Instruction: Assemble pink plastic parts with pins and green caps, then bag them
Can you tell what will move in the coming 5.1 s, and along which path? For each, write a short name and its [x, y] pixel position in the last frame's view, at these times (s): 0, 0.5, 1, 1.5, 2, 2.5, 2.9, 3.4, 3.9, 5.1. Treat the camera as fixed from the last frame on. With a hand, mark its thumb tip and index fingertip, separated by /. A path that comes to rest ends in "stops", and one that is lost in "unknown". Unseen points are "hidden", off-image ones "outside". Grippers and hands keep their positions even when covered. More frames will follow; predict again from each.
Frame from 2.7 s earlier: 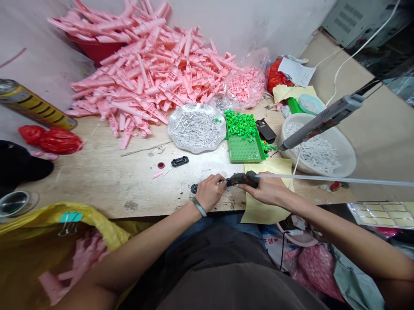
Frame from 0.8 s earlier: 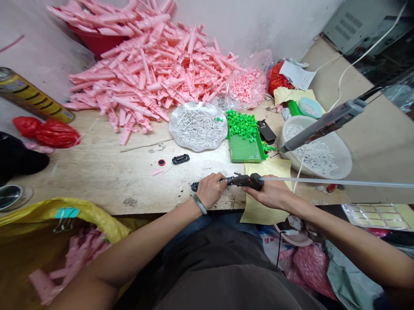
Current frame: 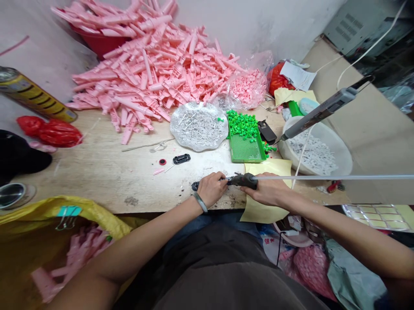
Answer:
black hot glue gun: [245, 181] [245, 179] [284, 173] [271, 170] [259, 180] [249, 181] [251, 182] [252, 182] [252, 183] [249, 179]
small black plastic chassis: [226, 181] [228, 181] [177, 154] [168, 153] stops
small black plastic chassis: [195, 185] [195, 185] [195, 185] [209, 184] [229, 180] [227, 180] [227, 180] [233, 180] [230, 179] [229, 181]
left hand: [227, 185]/[227, 185] [227, 185]/[226, 185] [177, 160]/[173, 153] [209, 189]/[208, 182] [227, 183]/[227, 175] [227, 183]/[227, 177] [227, 183]/[227, 177] [237, 171]/[234, 173] [226, 178]/[225, 179] [228, 185]/[228, 184]
right hand: [243, 187]/[250, 188] [244, 185]/[253, 185] [286, 180]/[280, 187] [261, 175]/[258, 180] [252, 183]/[254, 188] [243, 186]/[250, 186] [245, 186]/[252, 187] [245, 187]/[253, 189] [245, 186]/[251, 189] [243, 183]/[251, 184]

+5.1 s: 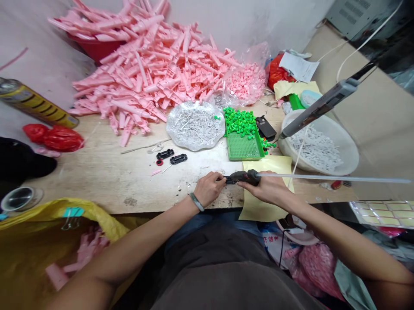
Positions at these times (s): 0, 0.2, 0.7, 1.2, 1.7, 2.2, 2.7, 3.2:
black hot glue gun: [246, 177] [246, 176] [247, 180] [246, 180] [242, 177] [245, 171] [273, 169] [264, 172]
left hand: [226, 184]/[226, 182] [226, 183]/[225, 184] [226, 183]/[224, 184] [226, 182]/[224, 184] [227, 184]/[226, 183] [227, 184]/[225, 183] [219, 182]/[221, 173] [218, 183]/[218, 171]
right hand: [240, 182]/[249, 182] [238, 182]/[250, 183] [241, 185]/[251, 186] [241, 187]/[252, 188] [236, 183]/[250, 183] [242, 180]/[256, 178] [269, 168]/[264, 181] [257, 177]/[252, 184]

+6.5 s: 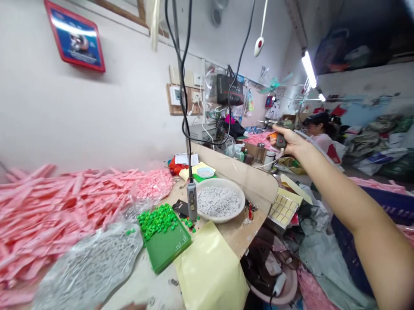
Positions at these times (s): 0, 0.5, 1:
black hot glue gun: [279, 133] [291, 98] [254, 135]
right hand: [274, 126]/[272, 133] [283, 99]/[280, 103] [256, 132]/[249, 134]

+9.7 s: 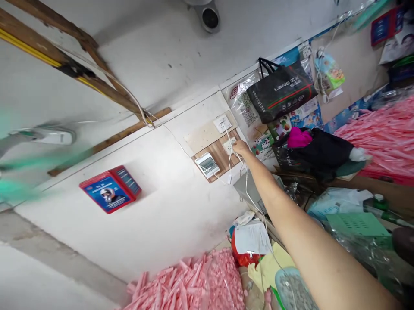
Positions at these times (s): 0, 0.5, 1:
white power plug with cord: [234, 145] [231, 146] [287, 136]
right hand: [231, 146]/[234, 148] [228, 148]/[231, 145] [285, 140]/[285, 147]

